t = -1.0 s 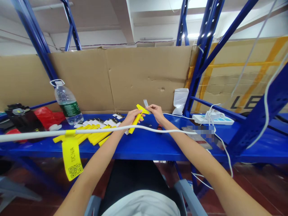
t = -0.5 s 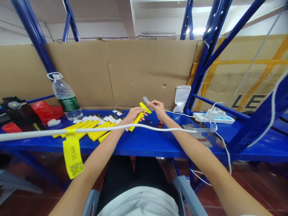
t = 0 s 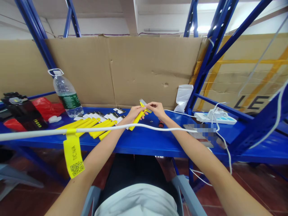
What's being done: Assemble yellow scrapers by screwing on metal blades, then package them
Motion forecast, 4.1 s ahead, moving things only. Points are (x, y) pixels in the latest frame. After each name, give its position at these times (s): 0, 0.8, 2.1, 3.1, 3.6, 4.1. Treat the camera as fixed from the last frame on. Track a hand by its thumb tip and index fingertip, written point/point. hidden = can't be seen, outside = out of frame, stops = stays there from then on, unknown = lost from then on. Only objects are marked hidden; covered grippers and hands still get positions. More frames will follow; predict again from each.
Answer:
yellow scraper handle: (138, 118) (136, 112) (137, 113) (137, 114) (138, 114) (144, 119)
metal scraper blade: (144, 103) (140, 98) (143, 100) (143, 100) (142, 98) (151, 106)
yellow blade clamp plate: hidden (142, 113) (141, 114) (143, 110) (155, 95) (169, 91)
left hand: (147, 107)/(147, 109) (142, 98)/(140, 103) (145, 100)/(142, 105) (146, 100)/(142, 105) (145, 98)/(141, 103) (153, 106)/(149, 112)
right hand: (145, 105)/(146, 107) (140, 118)/(142, 120) (144, 118)/(142, 120) (144, 114)/(143, 114) (152, 98)/(152, 96) (172, 87)/(170, 97)

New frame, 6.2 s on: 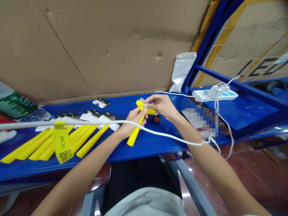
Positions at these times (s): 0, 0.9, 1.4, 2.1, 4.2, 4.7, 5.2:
yellow scraper handle: (137, 127) (135, 126) (135, 124) (134, 122) (120, 146) (124, 144) (125, 145)
metal scraper blade: (143, 100) (147, 103) (144, 101) (141, 99) (119, 118) (124, 116) (124, 115)
yellow blade clamp plate: (146, 109) (146, 108) (142, 105) (140, 103) (119, 124) (124, 122) (123, 120)
left hand: (151, 107)/(147, 112) (149, 111)/(146, 111) (146, 107)/(145, 106) (144, 106)/(143, 105) (121, 129)/(123, 131) (127, 126)/(129, 130) (127, 124)/(128, 128)
right hand: (142, 106)/(144, 103) (145, 102)/(143, 100) stops

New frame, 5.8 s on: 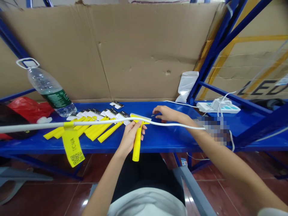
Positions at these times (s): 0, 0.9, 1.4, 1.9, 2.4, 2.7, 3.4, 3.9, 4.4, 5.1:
small metal nut: hidden (154, 115) (155, 97) (165, 91) (156, 96) (147, 106) (142, 122) hidden hidden (144, 121)
right hand: (157, 117)/(153, 116) (155, 116)/(154, 116) (156, 94)/(159, 95) (167, 87)/(166, 87) (158, 93)/(158, 94) (148, 107)/(148, 108) (143, 123)/(143, 122) (143, 123)/(141, 116) (142, 122)/(141, 119) (143, 119)/(143, 115)

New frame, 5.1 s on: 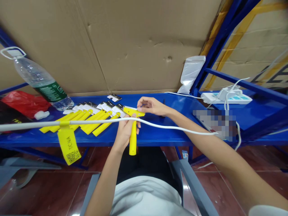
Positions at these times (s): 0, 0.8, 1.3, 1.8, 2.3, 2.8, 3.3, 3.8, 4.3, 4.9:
small metal nut: hidden hidden hidden (149, 110) (147, 103) (149, 88) (136, 110) (135, 113) hidden hidden
left hand: (139, 113)/(138, 119) (138, 114)/(139, 120) (139, 116)/(140, 122) (140, 116)/(140, 122) (140, 115)/(139, 122) (141, 115)/(141, 122) (145, 115)/(142, 121) stops
right hand: (138, 111)/(139, 107) (150, 109)/(149, 109) (152, 110)/(151, 112) (150, 111)/(151, 113) (147, 102)/(146, 104) (148, 88)/(149, 90) (136, 111)/(137, 112) (135, 114)/(136, 114) (134, 115)/(135, 110) (134, 114)/(135, 115)

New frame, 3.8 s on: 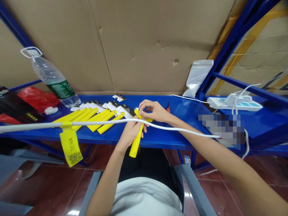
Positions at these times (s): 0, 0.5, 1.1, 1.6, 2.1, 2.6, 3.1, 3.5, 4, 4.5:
yellow scraper handle: (138, 135) (137, 135) (137, 135) (140, 123) (143, 116) (140, 117) (130, 127) (130, 131) (130, 120) (138, 127)
metal scraper blade: hidden hidden (138, 110) (142, 106) (145, 102) (140, 102) (134, 102) (134, 105) (136, 96) (147, 105)
yellow blade clamp plate: (142, 116) (142, 117) (143, 116) (147, 113) (148, 109) (146, 104) hidden hidden hidden hidden
small metal screw: hidden hidden hidden hidden hidden hidden hidden (154, 110) (153, 102) (148, 101)
left hand: (149, 116)/(146, 122) (149, 117)/(146, 122) (148, 116)/(146, 121) (145, 122)/(140, 109) (143, 119)/(151, 113) (146, 114)/(147, 105) (131, 118)/(126, 105) (130, 125)/(127, 111) (132, 111)/(130, 99) (143, 118)/(138, 107)
right hand: (139, 114)/(141, 114) (139, 115)/(139, 111) (139, 114)/(140, 116) (142, 110)/(143, 111) (144, 105)/(147, 108) (150, 90)/(148, 99) (154, 108)/(153, 106) (154, 110)/(155, 110) (150, 102)/(153, 103) (149, 101)/(148, 100)

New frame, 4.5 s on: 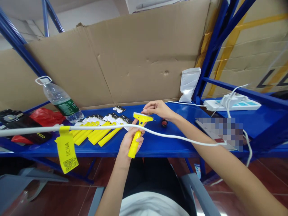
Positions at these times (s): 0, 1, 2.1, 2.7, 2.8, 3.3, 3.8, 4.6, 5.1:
yellow scraper handle: (137, 137) (135, 139) (133, 141) stops
metal scraper blade: (143, 115) (140, 115) (138, 115) (134, 115) (134, 114) (131, 114) (132, 115) (135, 114) (136, 115)
small metal screw: (143, 112) (143, 114) (147, 97) (143, 101) (141, 102) (139, 114) (139, 118) hidden hidden
left hand: (140, 128)/(136, 117) (138, 129)/(134, 117) (134, 132)/(131, 123) (131, 132)/(127, 121) (131, 132)/(127, 122) (130, 129)/(125, 120) (133, 128)/(127, 120) (135, 128)/(128, 118) (135, 127)/(129, 119)
right hand: (143, 111)/(144, 110) (142, 115)/(143, 114) (148, 97)/(146, 97) (144, 103)/(143, 101) (143, 105)/(142, 103) (138, 114)/(139, 114) (137, 119)/(140, 118) (138, 120)/(139, 115) (138, 120)/(140, 116)

